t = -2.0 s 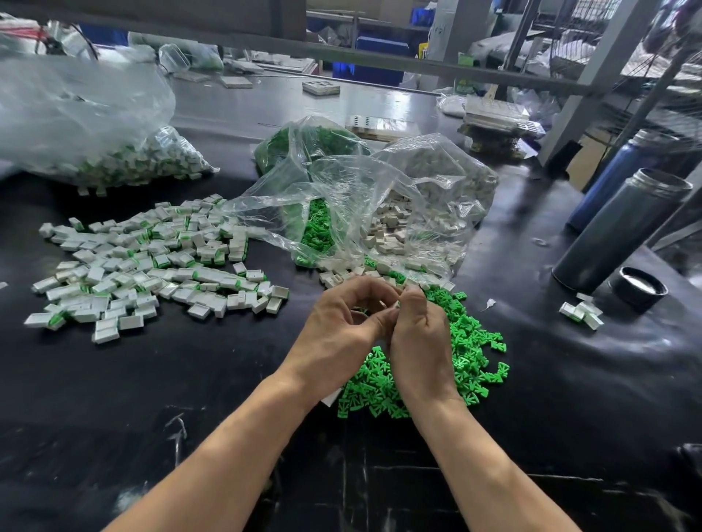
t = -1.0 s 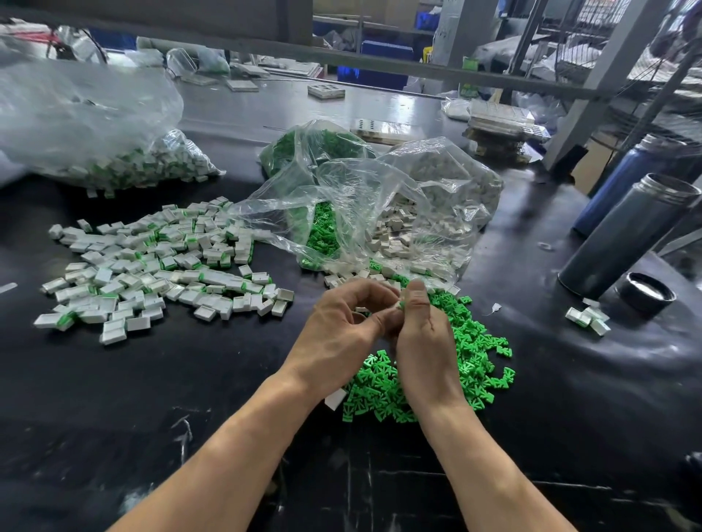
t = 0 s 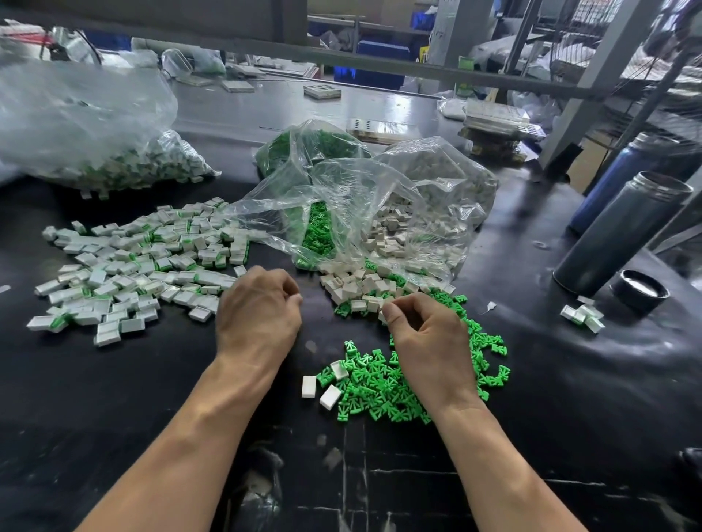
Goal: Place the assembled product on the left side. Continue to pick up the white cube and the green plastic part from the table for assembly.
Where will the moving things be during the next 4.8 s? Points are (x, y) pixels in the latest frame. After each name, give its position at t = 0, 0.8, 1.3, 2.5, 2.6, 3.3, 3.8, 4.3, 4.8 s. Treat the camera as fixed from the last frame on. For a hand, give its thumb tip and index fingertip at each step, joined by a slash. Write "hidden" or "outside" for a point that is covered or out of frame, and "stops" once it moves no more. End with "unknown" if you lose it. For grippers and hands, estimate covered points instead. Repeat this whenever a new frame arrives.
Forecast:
white cube with green insert: (336, 297) (282, 295) stops
white cube: hidden (365, 303) (334, 293) (340, 296) (340, 296) (360, 307) (362, 305) (366, 305) (366, 319)
left hand: (301, 290)/(296, 287) (366, 297)/(365, 300) (342, 295)/(344, 286) (348, 302)/(346, 288) (348, 302)/(346, 288) (359, 312)/(365, 301) (361, 311)/(365, 298) (365, 311)/(366, 306) (357, 323)/(367, 317)
right hand: (386, 302)/(386, 313) (368, 310)/(372, 303) (343, 344)/(346, 337) (344, 336)/(347, 334) (352, 328)/(350, 330) (376, 300)/(372, 303) (376, 302)/(372, 304) (379, 300)/(373, 310) (376, 317)/(375, 324)

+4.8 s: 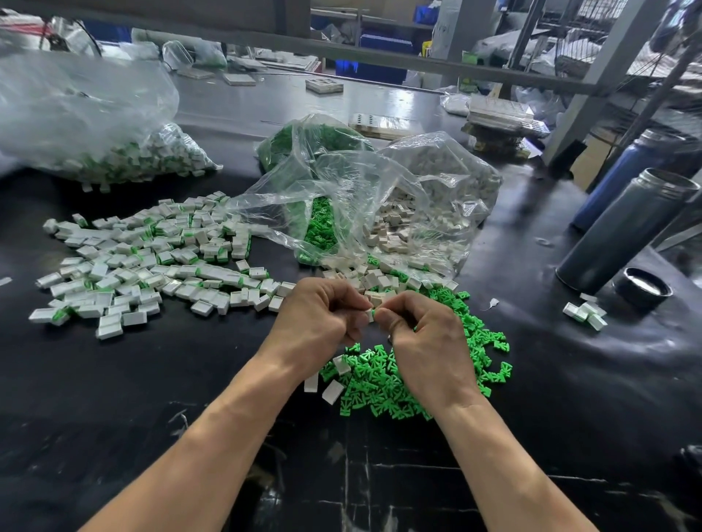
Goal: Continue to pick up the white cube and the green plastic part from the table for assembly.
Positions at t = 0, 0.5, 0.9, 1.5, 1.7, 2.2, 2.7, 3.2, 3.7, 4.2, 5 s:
white cube: (369, 315) (368, 320) (369, 317) (373, 298) (391, 306) (398, 301) (393, 298) (393, 295) (397, 296) (396, 296) (379, 292)
green plastic clip: (373, 313) (372, 319) (375, 309) (380, 295) (398, 304) (402, 299) (399, 295) (396, 292) hidden hidden (379, 288)
left hand: (360, 318)/(369, 313) (353, 322)/(370, 318) (361, 319)/(372, 312) (370, 300)/(375, 295) (388, 307)/(389, 305) (398, 307)/(401, 300) (392, 301)/(396, 297) (395, 300)/(398, 295) (398, 301)/(399, 297) (398, 301)/(398, 298) (375, 292)/(376, 287)
right hand: (379, 312)/(378, 320) (377, 318)/(376, 328) (377, 311)/(374, 318) (403, 276)/(379, 307) (412, 267)/(364, 325) (415, 277)/(370, 295) (410, 269)/(356, 293) (407, 277)/(363, 277) (414, 281)/(372, 297) (414, 282)/(371, 299) (393, 284)/(385, 292)

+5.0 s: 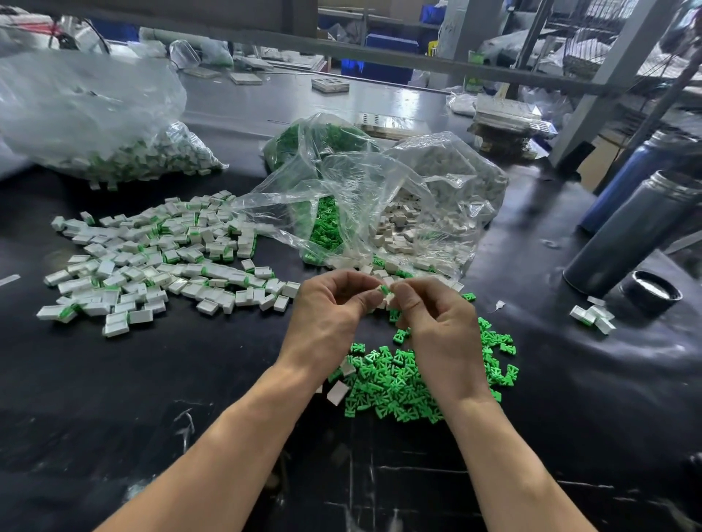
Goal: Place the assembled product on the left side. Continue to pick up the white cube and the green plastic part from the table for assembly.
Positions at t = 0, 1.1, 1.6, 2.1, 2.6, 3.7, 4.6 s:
white cube: (319, 388) (319, 388) (319, 388) (323, 379) (340, 363) (346, 341) (366, 291)
white cube: (348, 367) (348, 367) (348, 367) (352, 356) (367, 347) (362, 331) (377, 345)
left hand: (382, 293)/(382, 288) (320, 287)/(319, 274) (341, 323)/(332, 327) (328, 389)/(330, 365) (353, 385)/(355, 357) (352, 340)/(350, 335) (361, 296)/(365, 287)
right hand: (399, 284)/(392, 293) (385, 310)/(385, 314) (352, 335)/(352, 330) (341, 355)/(344, 342) (369, 328)/(373, 328) (354, 328)/(361, 316) (366, 315)/(372, 316)

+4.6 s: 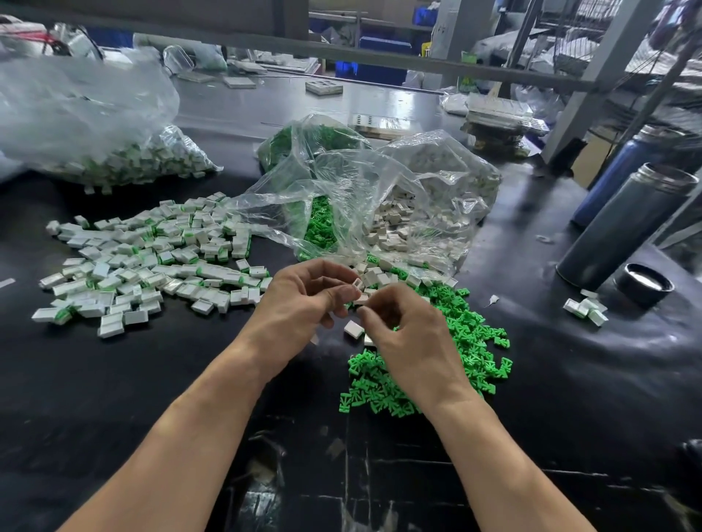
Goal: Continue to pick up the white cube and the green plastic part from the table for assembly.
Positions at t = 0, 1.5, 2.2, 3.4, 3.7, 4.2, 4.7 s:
white cube: (356, 285) (366, 301) (372, 299) (366, 308) (386, 301) (399, 307) (396, 306)
green plastic clip: (358, 306) (377, 296) (377, 294) (388, 298) (391, 299) hidden hidden
left hand: (353, 292)/(357, 283) (360, 296)/(370, 299) (365, 296)/(369, 295) (355, 316)/(367, 311) (383, 305)/(383, 302) (404, 311)/(403, 312) (402, 310)/(400, 310)
right hand: (359, 311)/(365, 312) (374, 302)/(380, 293) (380, 297)/(380, 299) (374, 314)/(366, 315) (405, 272)/(367, 328) (414, 286)/(370, 307) (413, 282)/(370, 300)

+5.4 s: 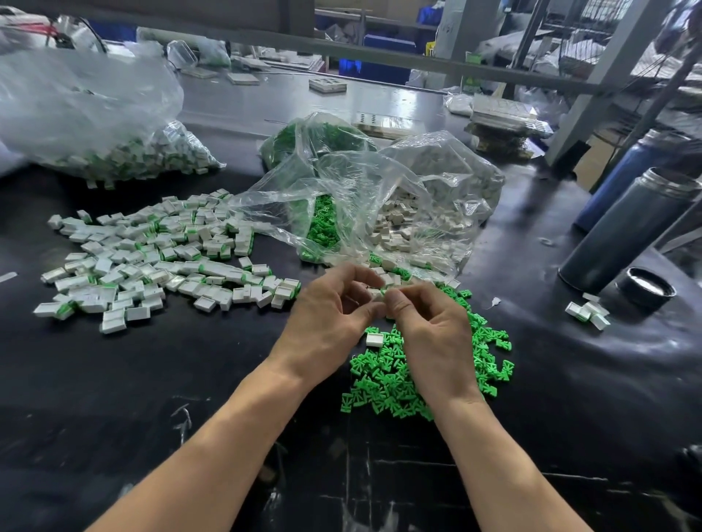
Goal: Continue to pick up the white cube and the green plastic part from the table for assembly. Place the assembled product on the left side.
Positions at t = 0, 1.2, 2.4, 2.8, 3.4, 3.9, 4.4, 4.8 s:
white cube: (359, 331) (359, 331) (364, 289) (363, 286) (364, 291) (376, 299) (369, 313) (369, 311)
green plastic clip: hidden hidden (373, 304) (373, 289) (371, 292) (383, 299) (377, 305) (373, 309)
left hand: (386, 304)/(384, 287) (286, 275)/(288, 270) (359, 290)/(368, 278) (355, 275)/(356, 285) (363, 284)/(359, 290) (377, 303)/(379, 303) (372, 321)/(372, 318) (370, 315)/(370, 318)
right hand: (389, 291)/(384, 303) (395, 283)/(408, 335) (376, 301)/(376, 299) (374, 297)/(375, 285) (371, 299)/(372, 284) (390, 287)/(383, 300) (378, 306)/(375, 304) (382, 302)/(377, 307)

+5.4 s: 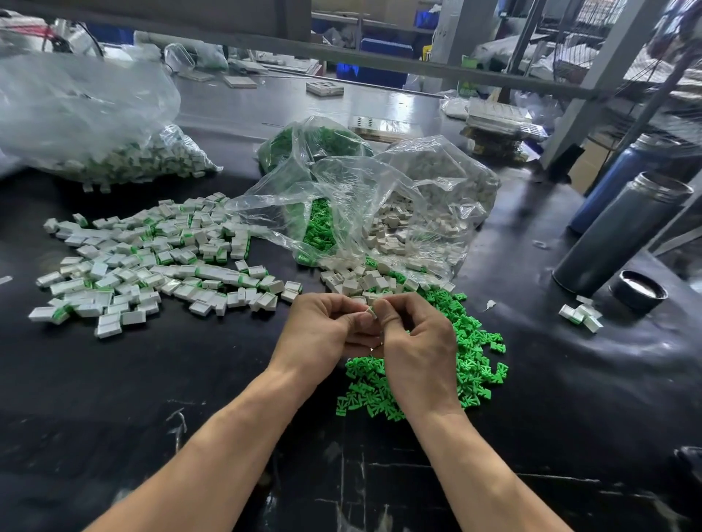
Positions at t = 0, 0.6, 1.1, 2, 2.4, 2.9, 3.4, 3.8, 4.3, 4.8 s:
white cube: (370, 313) (365, 314) (375, 301) (393, 307) (392, 308) (391, 306) (349, 307) (319, 307) (286, 308) (286, 308)
white cube: (366, 346) (366, 346) (366, 346) (366, 346) (366, 346) (366, 346) (366, 346) (366, 346) (366, 346) (367, 330)
green plastic clip: hidden hidden (380, 296) (397, 300) (396, 301) (395, 302) hidden hidden hidden hidden
left hand: (372, 317)/(374, 321) (362, 321)/(370, 325) (373, 306)/(375, 304) (396, 312)/(399, 313) (393, 313)/(398, 312) (395, 310)/(397, 312) (326, 295)/(323, 295) (285, 284)/(287, 282) (374, 338)/(376, 330) (372, 330)/(368, 326)
right hand: (379, 301)/(373, 311) (373, 311)/(366, 320) (403, 275)/(375, 305) (408, 291)/(365, 311) (407, 294)/(367, 317) (408, 285)/(365, 319) (388, 290)/(394, 328) (381, 307)/(385, 323) (377, 329)/(376, 325) (378, 321)/(384, 327)

